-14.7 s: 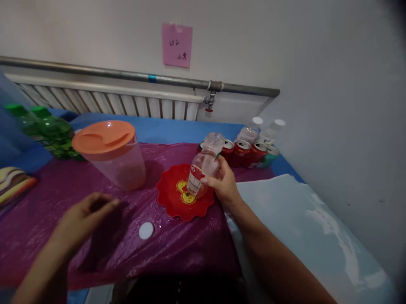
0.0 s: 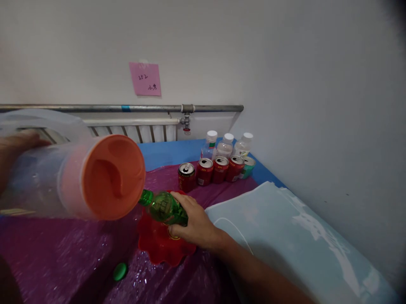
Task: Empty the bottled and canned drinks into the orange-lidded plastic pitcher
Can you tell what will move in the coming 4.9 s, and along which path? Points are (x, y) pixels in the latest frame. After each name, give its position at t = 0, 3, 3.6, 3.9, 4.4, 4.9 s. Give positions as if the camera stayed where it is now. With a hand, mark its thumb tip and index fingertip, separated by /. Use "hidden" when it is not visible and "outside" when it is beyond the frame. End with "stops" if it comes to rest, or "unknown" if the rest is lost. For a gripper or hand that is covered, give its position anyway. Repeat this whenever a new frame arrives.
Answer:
green plastic bottle: (166, 209) (175, 204) (180, 200) (182, 197) (181, 198) (166, 216)
green bottle cap: (120, 271) (120, 271) (120, 271) (120, 271) (118, 272) (137, 207)
orange-lidded plastic pitcher: hidden hidden hidden (75, 199) (86, 197) (86, 197)
right hand: (171, 228)/(167, 193) (175, 221)/(171, 190) (173, 221)/(176, 191) (176, 218)/(179, 191) (174, 222)/(177, 192) (171, 236)/(164, 200)

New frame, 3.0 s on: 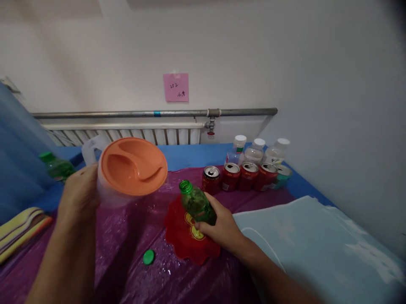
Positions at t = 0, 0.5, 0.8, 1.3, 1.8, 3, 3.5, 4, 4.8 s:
green plastic bottle: (199, 205) (204, 202) (207, 200) (205, 200) (191, 215) hidden (214, 154) (216, 155) (219, 156)
green bottle cap: (149, 257) (149, 257) (149, 257) (147, 257) (173, 200) hidden hidden hidden (222, 140)
right hand: (199, 222)/(196, 191) (198, 221)/(201, 192) (201, 218)/(204, 193) (199, 221)/(203, 194) (196, 235)/(190, 199) (190, 239)/(198, 195) (189, 251)/(189, 213) (192, 242)/(190, 211) unknown

